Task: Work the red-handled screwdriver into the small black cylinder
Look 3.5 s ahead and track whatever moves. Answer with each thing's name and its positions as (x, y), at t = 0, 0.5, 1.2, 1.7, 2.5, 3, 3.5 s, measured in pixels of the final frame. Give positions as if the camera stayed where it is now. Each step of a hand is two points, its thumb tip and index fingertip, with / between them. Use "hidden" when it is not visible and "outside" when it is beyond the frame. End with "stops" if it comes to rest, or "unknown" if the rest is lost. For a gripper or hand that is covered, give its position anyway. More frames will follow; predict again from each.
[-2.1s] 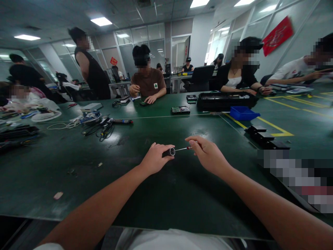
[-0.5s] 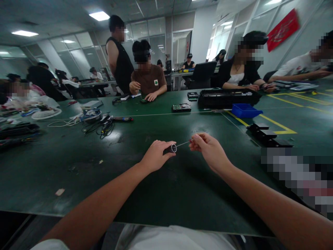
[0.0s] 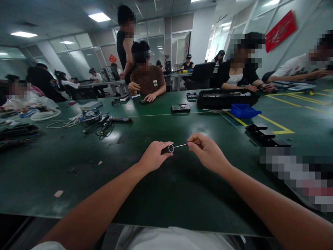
red-handled screwdriver: (186, 144) (187, 145) (188, 145) (192, 142) (188, 144) (190, 141) (191, 139)
right hand: (188, 142)/(187, 143) (190, 142)/(185, 141) (192, 139)/(186, 137) (197, 133)/(195, 138) (191, 138)/(190, 142) (192, 138)/(191, 138) (195, 137)/(194, 136)

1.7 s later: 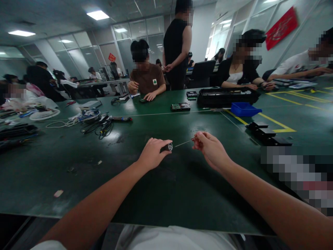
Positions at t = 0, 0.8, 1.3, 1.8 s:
left hand: (170, 151)/(173, 141) (171, 154)/(174, 144) (169, 150)/(169, 144) (177, 154)/(175, 145)
right hand: (197, 131)/(194, 136) (191, 137)/(190, 141) (192, 137)/(191, 137) (194, 136)/(194, 134)

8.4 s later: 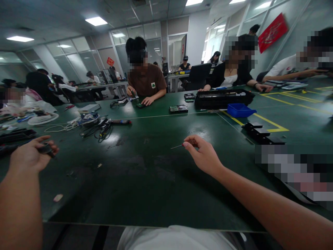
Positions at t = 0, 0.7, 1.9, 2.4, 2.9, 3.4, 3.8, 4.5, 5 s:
small black cylinder with silver rim: (46, 149) (130, 138) (171, 152) (171, 154) (171, 152) (170, 152) stops
left hand: (51, 145)/(52, 138) (133, 137)/(137, 128) (178, 159)/(178, 147) (178, 160)/(179, 150) (176, 158)/(178, 148) (175, 157)/(177, 147) (173, 154)/(175, 145) stops
right hand: (185, 143)/(184, 142) (187, 141)/(186, 140) (192, 142)/(191, 143) (190, 147)/(188, 144) (189, 145)/(185, 146) (189, 145)/(183, 141) (194, 134)/(191, 139) (186, 143)/(188, 145) (187, 144)/(184, 146)

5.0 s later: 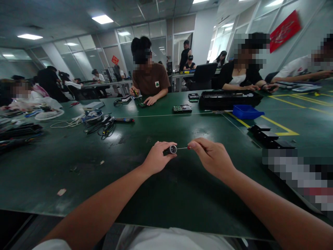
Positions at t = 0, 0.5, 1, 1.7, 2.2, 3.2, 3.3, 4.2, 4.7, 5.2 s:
right hand: (191, 144)/(188, 146) (193, 144)/(188, 138) (191, 143)/(190, 141) (196, 136)/(193, 139) (191, 139)/(194, 146) (193, 142)/(189, 136) (193, 143)/(189, 135) (191, 143)/(188, 137) (190, 143)/(187, 141) (190, 142)/(186, 143)

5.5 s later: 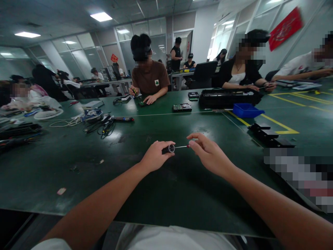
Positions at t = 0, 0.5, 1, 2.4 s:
red-handled screwdriver: (188, 146) (193, 140) (192, 140) (197, 136)
small black cylinder with silver rim: (169, 149) (171, 147) (171, 149) (177, 152)
left hand: (174, 154)/(176, 144) (175, 152)/(178, 142) (174, 153)/(177, 143) (185, 157)/(181, 152)
right hand: (191, 142)/(187, 139) (199, 131)/(195, 137) (198, 134)/(194, 137) (205, 133)/(201, 133)

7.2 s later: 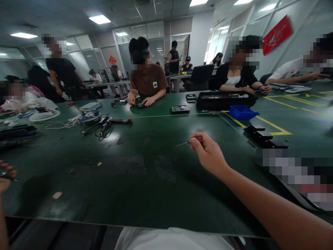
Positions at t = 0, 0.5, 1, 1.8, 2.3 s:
right hand: (192, 139)/(189, 139) (192, 139)/(189, 139) (192, 139)/(190, 139) (198, 138)/(195, 136) (194, 140)/(191, 139)

